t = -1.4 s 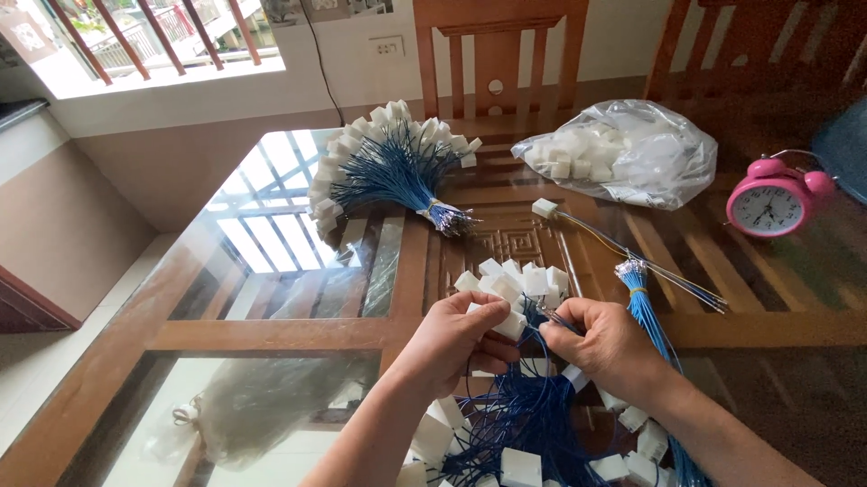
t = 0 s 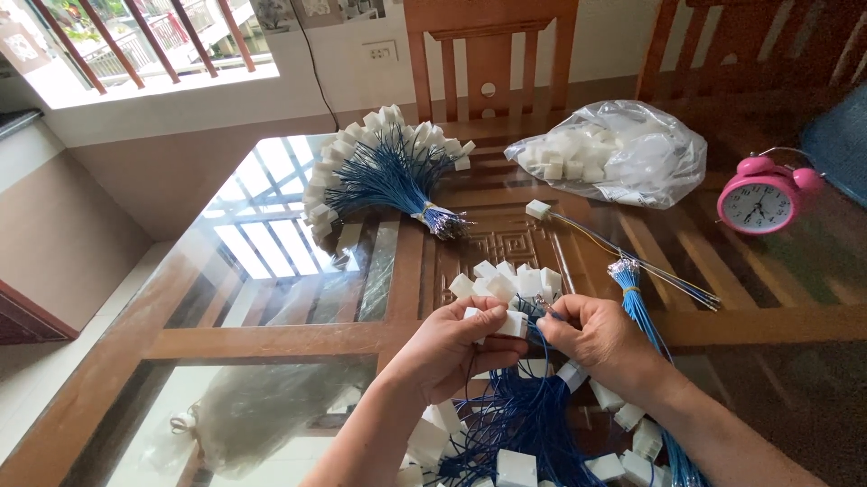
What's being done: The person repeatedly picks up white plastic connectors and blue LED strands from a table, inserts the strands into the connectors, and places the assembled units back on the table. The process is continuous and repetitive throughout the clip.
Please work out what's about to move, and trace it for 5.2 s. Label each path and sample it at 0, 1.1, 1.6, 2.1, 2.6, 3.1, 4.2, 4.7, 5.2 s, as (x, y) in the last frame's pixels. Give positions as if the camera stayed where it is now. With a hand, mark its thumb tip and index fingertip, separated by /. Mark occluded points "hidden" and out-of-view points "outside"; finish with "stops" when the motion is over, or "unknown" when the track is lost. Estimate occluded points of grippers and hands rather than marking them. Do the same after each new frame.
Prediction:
white plastic connector: (509, 323) (511, 324) (515, 327) (502, 319) (487, 310) (500, 305) (511, 314) stops
small bunch of blue wires: (555, 319) (552, 321) (555, 325) (593, 295) (581, 292) (578, 290) (560, 321) stops
left hand: (502, 310)/(498, 313) (511, 310)/(502, 314) (515, 315)/(509, 314) (500, 309)/(495, 301) (482, 306)/(507, 283) (486, 303)/(506, 283) (499, 308)/(507, 292) stops
right hand: (539, 322)/(545, 340) (541, 329)/(538, 335) (537, 328)/(537, 341) (574, 284)/(565, 288) (575, 292)/(568, 298) (572, 295)/(569, 289) (549, 325)/(560, 327) stops

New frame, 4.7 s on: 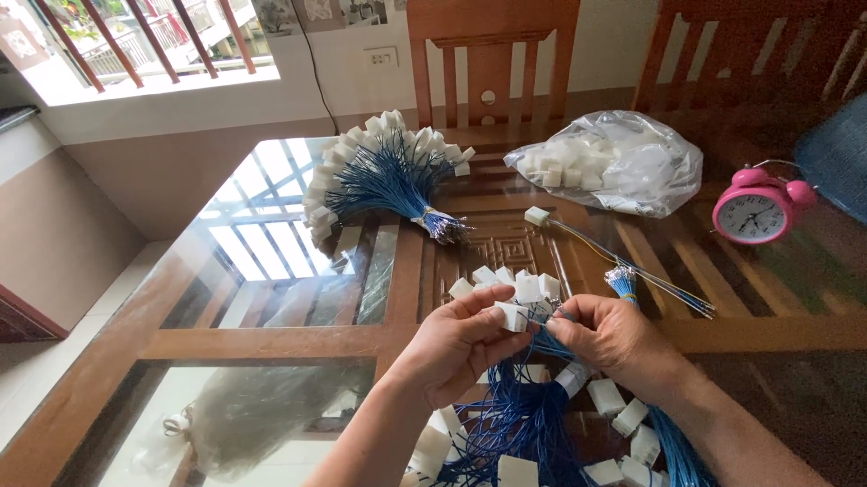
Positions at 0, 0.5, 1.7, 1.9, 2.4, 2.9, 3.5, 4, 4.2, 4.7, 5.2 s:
white plastic connector: (511, 317) (512, 317) (528, 325) (526, 326) (513, 316) (514, 317) (516, 317) (520, 323) stops
small bunch of blue wires: (558, 325) (561, 327) (565, 325) (564, 327) (588, 314) (583, 312) (579, 313) (576, 316) (572, 324) stops
left hand: (501, 315)/(513, 292) (502, 313)/(511, 296) (519, 319)/(517, 306) (518, 320)/(518, 308) (504, 311)/(505, 299) (505, 312)/(507, 302) (503, 313)/(510, 303) (510, 314)/(514, 308) stops

